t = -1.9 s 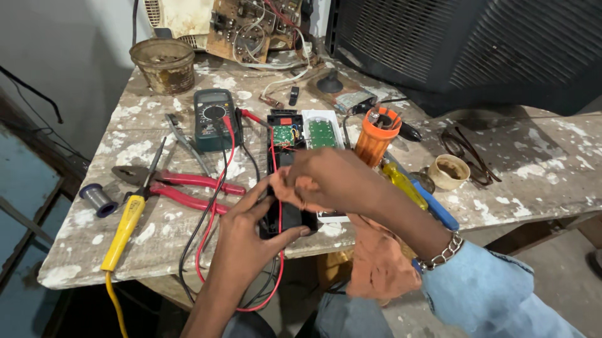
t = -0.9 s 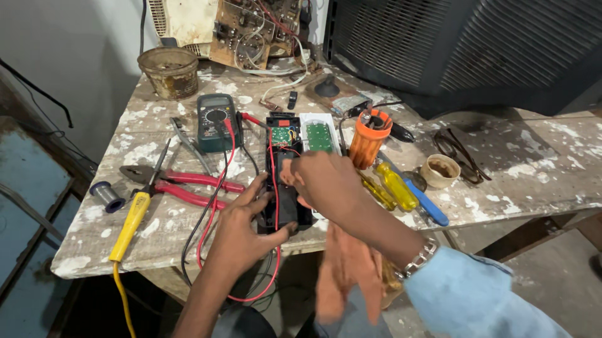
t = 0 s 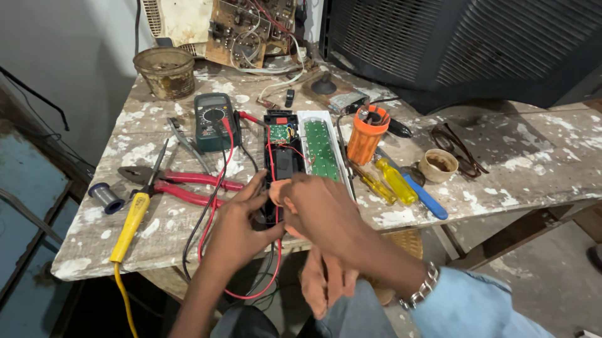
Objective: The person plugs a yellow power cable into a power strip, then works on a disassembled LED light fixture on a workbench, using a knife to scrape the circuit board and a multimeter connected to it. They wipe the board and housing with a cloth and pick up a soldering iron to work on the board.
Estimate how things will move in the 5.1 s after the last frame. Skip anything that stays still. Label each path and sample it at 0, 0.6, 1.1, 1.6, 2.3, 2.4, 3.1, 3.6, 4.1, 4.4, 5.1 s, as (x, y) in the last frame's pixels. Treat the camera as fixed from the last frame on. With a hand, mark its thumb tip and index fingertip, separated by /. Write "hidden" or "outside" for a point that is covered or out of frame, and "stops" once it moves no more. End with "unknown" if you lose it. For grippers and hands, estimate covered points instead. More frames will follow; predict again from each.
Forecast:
orange cloth: (325, 270) (324, 253) (325, 257) (326, 256) (328, 251) (332, 241) (329, 224) (333, 238) (332, 232) (327, 232) (347, 190)
red multimeter test lead: (275, 188) (263, 200) (251, 185) (256, 159) stops
left hand: (280, 230)/(273, 194) (259, 209)/(255, 199) (245, 195)/(245, 182) (285, 223)/(269, 187) (291, 223)/(267, 190) (286, 214)/(260, 186) (297, 215)/(271, 187) (312, 217)/(286, 209) (306, 203)/(287, 199) (296, 202)/(282, 200) (292, 194)/(280, 174)
right hand: (292, 214)/(294, 209) (293, 202)/(280, 192) (291, 213)/(280, 210) (287, 204)/(281, 203) (295, 186)/(290, 185) (295, 152)/(302, 153) (281, 130)/(281, 125) (275, 118)/(274, 116) (280, 127)/(280, 123) (276, 123)/(275, 123) (346, 95)/(349, 74)

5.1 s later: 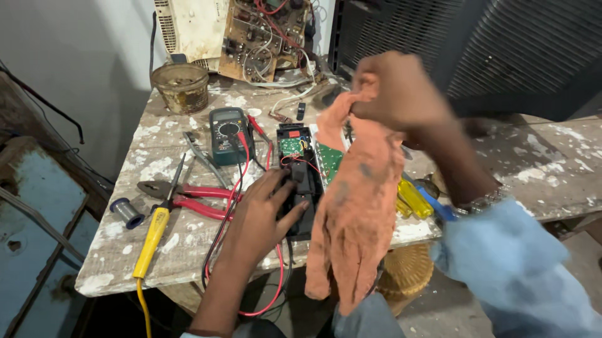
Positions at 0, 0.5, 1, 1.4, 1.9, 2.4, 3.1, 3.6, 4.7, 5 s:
orange cloth: (357, 202) (342, 227) (343, 229) (340, 240) (334, 243) (334, 241) (310, 200) (334, 192) (358, 181) (315, 185)
left hand: (303, 205)/(290, 185) (304, 207)/(291, 186) (300, 205)/(291, 186) (297, 204)/(290, 185) (292, 204)/(287, 185) (291, 203)/(286, 185) (310, 209)/(290, 177) (328, 175)/(327, 163) (313, 208)/(280, 160) (308, 211)/(285, 176)
right hand: (356, 108)/(358, 87) (312, 135)/(308, 131) (311, 144)/(309, 138) (298, 149)/(309, 154) (297, 159)/(295, 157) (302, 158)/(297, 150) (304, 148)/(295, 121) (344, 188)/(338, 137) (347, 161)/(340, 115) (303, 153)/(281, 118)

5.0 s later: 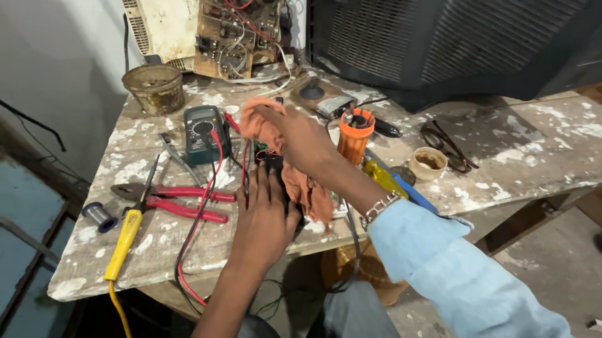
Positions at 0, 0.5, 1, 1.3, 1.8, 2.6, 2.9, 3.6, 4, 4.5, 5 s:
orange cloth: (299, 178) (296, 183) (307, 179) (305, 180) (299, 170) (361, 140) (438, 152) (526, 183) (496, 181) (503, 149) (520, 160)
left hand: (293, 205)/(269, 172) (291, 207)/(272, 174) (311, 211)/(272, 172) (309, 215)/(271, 173) (311, 212)/(274, 171) (303, 213)/(275, 171) (318, 201)/(306, 158) (445, 225)/(445, 209) (440, 220)/(439, 210) (435, 215)/(437, 198) (218, 207)/(207, 195)
right hand: (286, 147)/(261, 114) (278, 148)/(256, 127) (300, 139)/(297, 122) (306, 149)/(301, 133) (314, 166)/(301, 145) (367, 155)/(347, 103) (441, 133)/(455, 80) (530, 155)/(579, 129) (491, 161)/(515, 141) (478, 152)/(513, 112) (317, 181)/(317, 169)

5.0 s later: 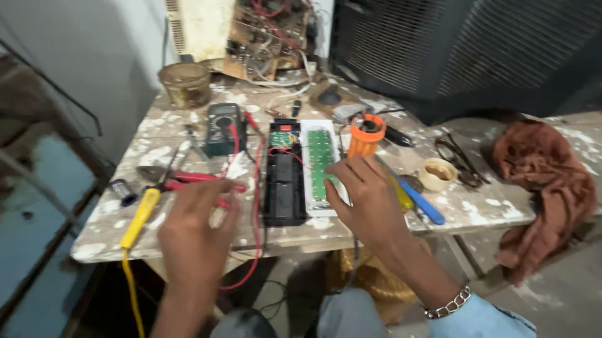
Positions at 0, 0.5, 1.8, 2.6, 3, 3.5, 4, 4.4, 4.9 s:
yellow soldering iron: (147, 205) (160, 202) (181, 201) (183, 203) (178, 196) (178, 181) (177, 176) (179, 168) (176, 172)
left hand: (233, 199)/(224, 186) (166, 222)/(147, 222) (168, 227)/(163, 210) (166, 227)/(164, 210) (173, 219)/(165, 204) (174, 206)/(168, 190) (163, 217)/(157, 207) outside outside
right hand: (329, 184)/(330, 172) (304, 190)/(303, 183) (245, 176)/(236, 130) (248, 185)/(242, 138) (245, 189)/(245, 172) (182, 196)/(173, 206) (188, 188)/(187, 199) (183, 180)/(180, 189) (180, 183)/(176, 194)

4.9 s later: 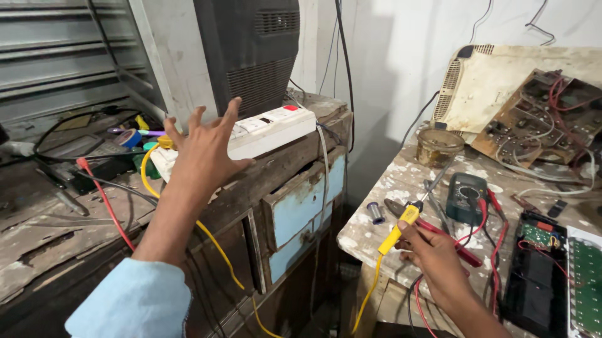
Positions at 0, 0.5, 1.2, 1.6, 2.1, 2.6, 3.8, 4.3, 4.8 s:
left hand: (252, 166)/(236, 97) (254, 173)/(235, 102) (392, 243)/(382, 217) (397, 245)/(399, 231) (407, 249)/(413, 236) (393, 241)/(410, 235) (410, 251)/(398, 230) (405, 252)/(401, 243) (404, 252)/(401, 245)
right hand: (404, 227)/(392, 233) (404, 228)/(392, 234) (405, 237)/(393, 246) (398, 236)/(390, 248) (409, 243)/(400, 243) (419, 242)/(411, 237) (406, 238)/(396, 237) (404, 238)/(392, 228) (408, 240)/(395, 229)

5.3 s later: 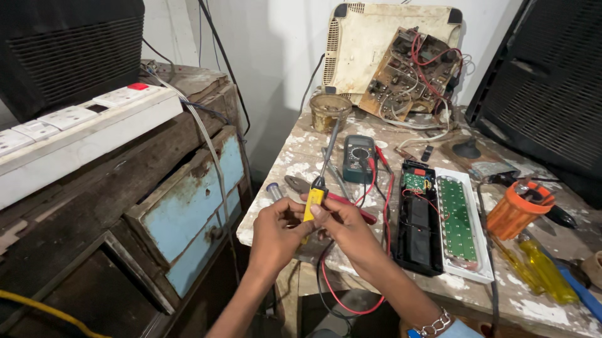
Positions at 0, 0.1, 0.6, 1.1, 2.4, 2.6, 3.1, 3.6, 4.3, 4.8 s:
yellow soldering iron: (315, 199) (315, 199) (318, 201) (329, 209) stops
right hand: (314, 209)/(301, 202) (315, 210)/(302, 201) (322, 215)/(311, 203) (409, 176)/(382, 141) (408, 177)/(391, 140) (420, 177)/(400, 136) (414, 176)/(391, 143) (425, 177)/(406, 136) (410, 179)/(382, 148) (412, 180)/(382, 148)

